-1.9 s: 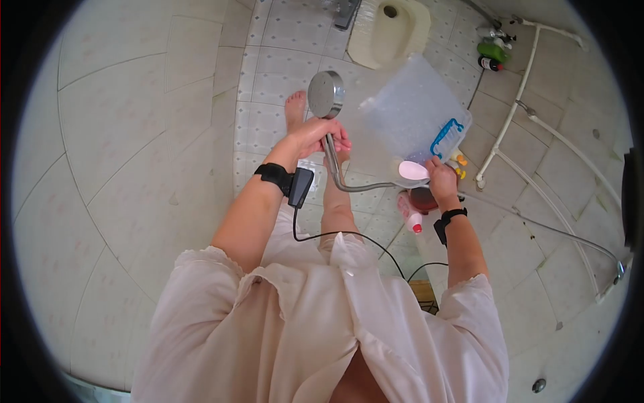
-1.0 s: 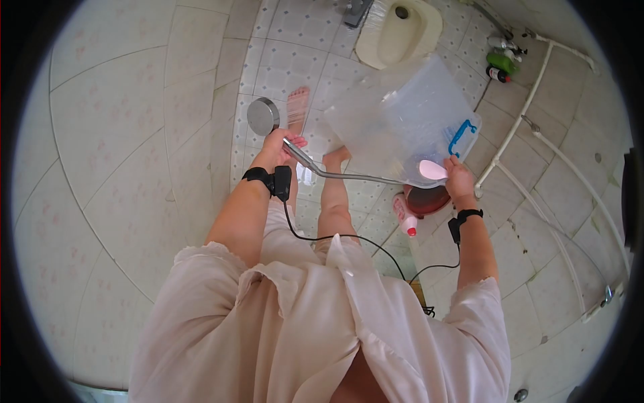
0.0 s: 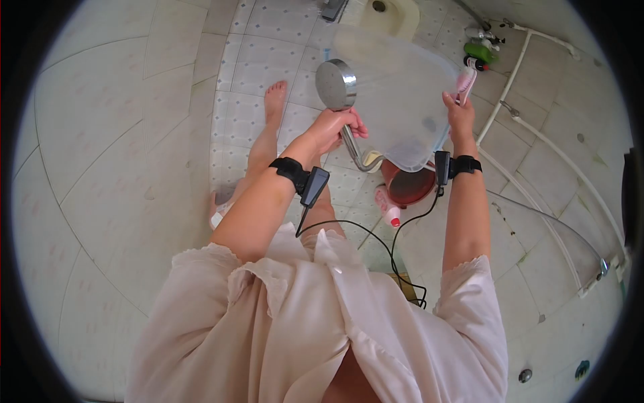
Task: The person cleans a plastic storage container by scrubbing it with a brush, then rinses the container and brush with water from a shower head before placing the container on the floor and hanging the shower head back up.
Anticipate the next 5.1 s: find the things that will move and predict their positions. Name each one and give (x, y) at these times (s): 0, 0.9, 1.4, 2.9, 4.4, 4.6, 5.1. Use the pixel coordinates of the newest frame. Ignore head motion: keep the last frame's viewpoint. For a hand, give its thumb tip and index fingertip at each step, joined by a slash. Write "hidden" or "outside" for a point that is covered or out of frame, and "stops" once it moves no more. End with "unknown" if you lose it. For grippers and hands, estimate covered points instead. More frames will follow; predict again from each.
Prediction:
clear plastic storage container with blue handles: (394, 96) (400, 109) (393, 102) (359, 78) (364, 197) (364, 197) (331, 196)
chrome shower head with hose: (336, 86) (344, 132) (340, 133) (229, 105) (405, 122) (482, 159) (449, 289)
pink scrub brush: (464, 84) (465, 118) (462, 96) (334, 59) (449, 191) (489, 204) (462, 299)
left hand: (357, 121)/(360, 120) (346, 165)/(348, 166) (349, 165)/(349, 166) (259, 122)/(263, 122) (440, 176)/(439, 162) (473, 215)/(476, 209) (396, 172)/(389, 131)
right hand: (443, 93)/(448, 97) (446, 122)/(449, 126) (442, 102)/(445, 105) (317, 74)/(327, 82) (422, 221)/(420, 199) (448, 229)/(453, 199) (423, 315)/(420, 287)

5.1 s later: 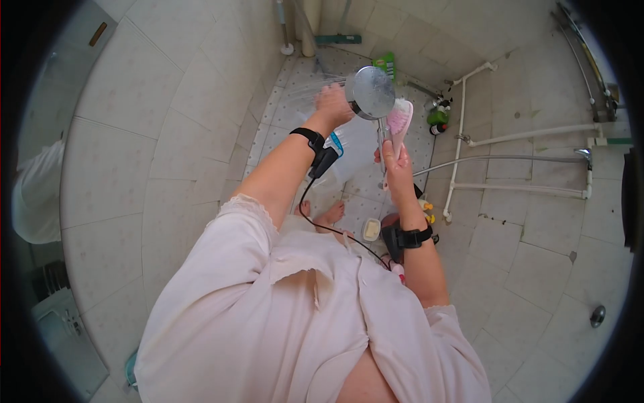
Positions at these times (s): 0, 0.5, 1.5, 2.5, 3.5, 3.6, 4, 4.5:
clear plastic storage container with blue handles: (330, 139) (327, 146) (370, 129) (363, 121) (432, 92) (426, 91) (409, 98) (397, 100)
chrome shower head with hose: (370, 94) (394, 128) (446, 153) (447, 108) (477, 109) (481, 110) (459, 108) (424, 95)
pink scrub brush: (399, 123) (416, 152) (458, 170) (452, 127) (480, 126) (483, 127) (465, 124) (434, 111)
left hand: (353, 105)/(348, 95) (274, 132)/(270, 122) (267, 162)/(268, 164) (341, 140)/(330, 142) (412, 99)/(412, 95) (410, 102)/(412, 99) (384, 119)/(386, 120) (370, 138)/(372, 137)
right hand: (386, 142)/(381, 141) (393, 167)/(402, 168) (449, 175)/(449, 180) (443, 129)/(442, 134) (470, 124)/(469, 130) (472, 125)/(472, 131) (457, 125)/(455, 130) (426, 113)/(426, 119)

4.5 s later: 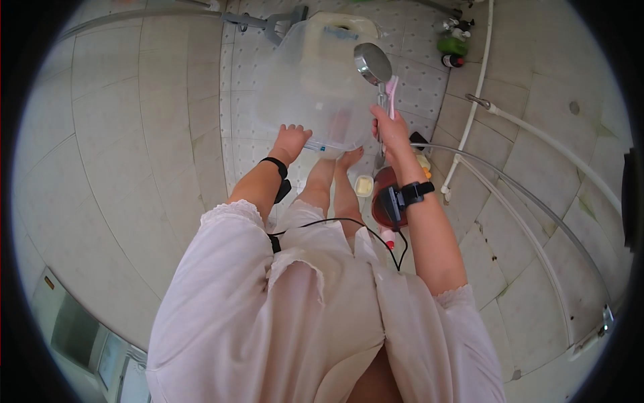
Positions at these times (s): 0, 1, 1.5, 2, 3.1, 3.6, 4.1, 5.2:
clear plastic storage container with blue handles: (318, 87) (292, 106) (287, 116) (307, 88) (286, 88) (246, 80) stops
chrome shower head with hose: (372, 64) (406, 67) (422, 89) (396, 71) (375, 76) (384, 81) (417, 21) hidden
pink scrub brush: (392, 96) (421, 102) (428, 123) (420, 103) (401, 107) (417, 125) (474, 123) hidden
left hand: (299, 140)/(305, 136) (272, 99)/(290, 98) (292, 115)/(293, 115) (327, 79)/(335, 73) (313, 94)/(309, 79) (214, 158)/(208, 149) (206, 146)/(210, 144) (230, 94)/(236, 85)
right hand: (372, 107)/(375, 114) (396, 115)/(398, 120) (404, 127)/(405, 132) (392, 118)/(401, 124) (374, 128)/(381, 128) (379, 153)/(393, 148) (401, 134)/(446, 148) unknown

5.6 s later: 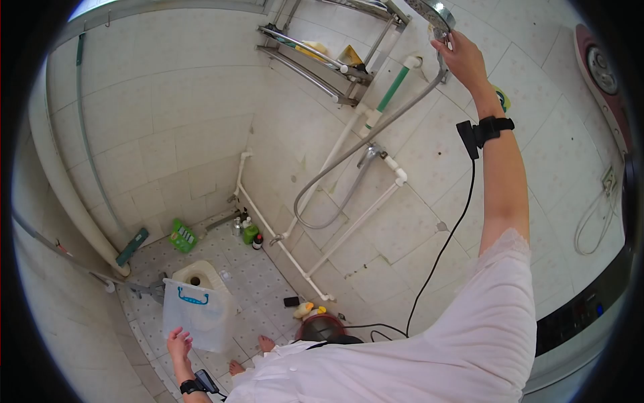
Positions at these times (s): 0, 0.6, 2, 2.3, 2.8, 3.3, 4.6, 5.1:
clear plastic storage container with blue handles: (198, 315) (198, 315) (198, 299) (211, 300) (199, 310) (174, 347) outside outside
pink scrub brush: hidden hidden (286, 298) (297, 296) (306, 303) (315, 344) outside (377, 393)
left hand: (183, 334)/(180, 327) (192, 331)/(190, 324) (216, 294)/(211, 282) (230, 306)/(214, 303) (244, 327)/(227, 320) (215, 374)/(197, 360) outside/(313, 400) outside
right hand: (434, 41)/(445, 42) (434, 47)/(443, 44) (294, 306)/(292, 306) (304, 307)/(302, 306) (311, 312)/(309, 310) (324, 355)/(320, 350) outside (385, 398)/(383, 400)

